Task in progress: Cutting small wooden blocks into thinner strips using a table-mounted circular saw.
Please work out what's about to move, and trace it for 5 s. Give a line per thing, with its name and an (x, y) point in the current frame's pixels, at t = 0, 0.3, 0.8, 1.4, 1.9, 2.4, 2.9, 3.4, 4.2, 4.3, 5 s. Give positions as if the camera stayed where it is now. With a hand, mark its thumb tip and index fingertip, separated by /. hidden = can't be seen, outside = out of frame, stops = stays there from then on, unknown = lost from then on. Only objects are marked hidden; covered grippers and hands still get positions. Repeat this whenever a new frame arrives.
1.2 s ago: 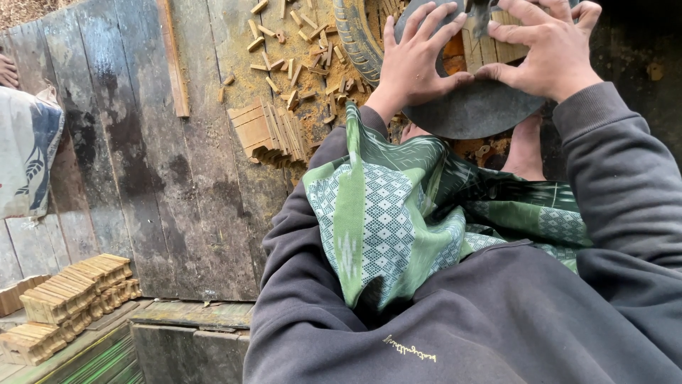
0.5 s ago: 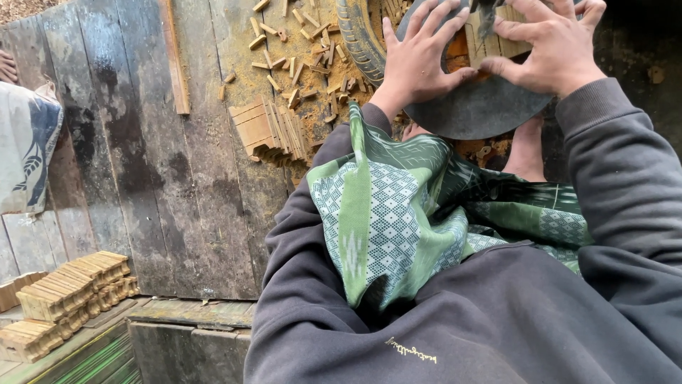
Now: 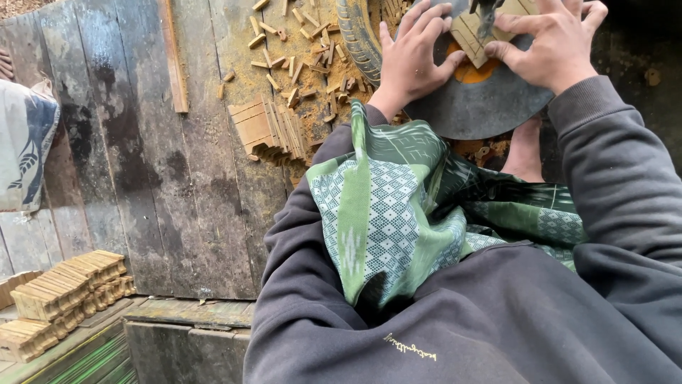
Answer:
small wooden block with marked lines: (487, 30) (470, 29) (459, 15) outside (537, 62) (499, 96) (480, 93) (476, 90) (476, 86) (476, 86) (482, 79)
left hand: (461, 56)/(449, 32) (462, 56)/(434, 46) (456, 43)/(435, 29) (433, 39)/(431, 33) (446, 64)/(439, 45) (459, 95)/(457, 61) (449, 94)/(466, 64) (449, 95)/(465, 64) (450, 89)/(464, 60) stops
right hand: (484, 48)/(496, 30) (485, 38)/(500, 15) (494, 14)/(504, 12) (516, 0)/outside (540, 67)/(530, 64) (467, 129)/(487, 89) (455, 128)/(478, 87) (455, 121)/(477, 85) (457, 113)/(477, 80) (457, 112)/(477, 80) (470, 110)/(482, 77)

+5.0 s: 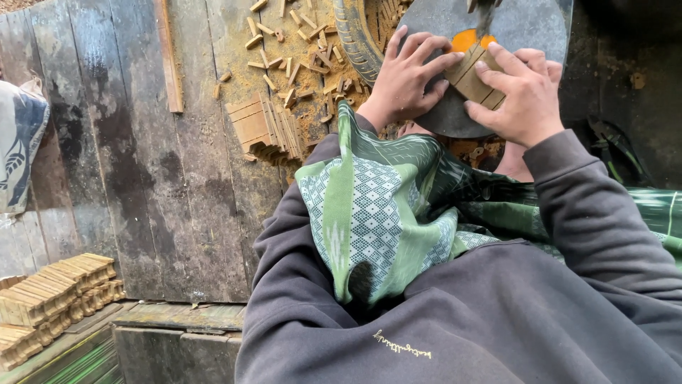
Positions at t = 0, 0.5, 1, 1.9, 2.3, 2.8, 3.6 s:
small wooden block with marked lines: (478, 77) (490, 62) (491, 56) (491, 48) (490, 44) (489, 42) (471, 33)
left hand: (446, 82)/(460, 57) (467, 88)/(468, 40) (468, 85)/(465, 39) (469, 77)/(464, 35) (468, 76)/(463, 32) (468, 70)/(463, 28) (462, 61)/(438, 52)
right hand: (467, 107)/(478, 76) (481, 93)/(484, 60) (481, 83)/(483, 49) (482, 74)/(484, 44) (481, 71)/(485, 43) (480, 67)/(486, 43) (482, 44)/(491, 21)

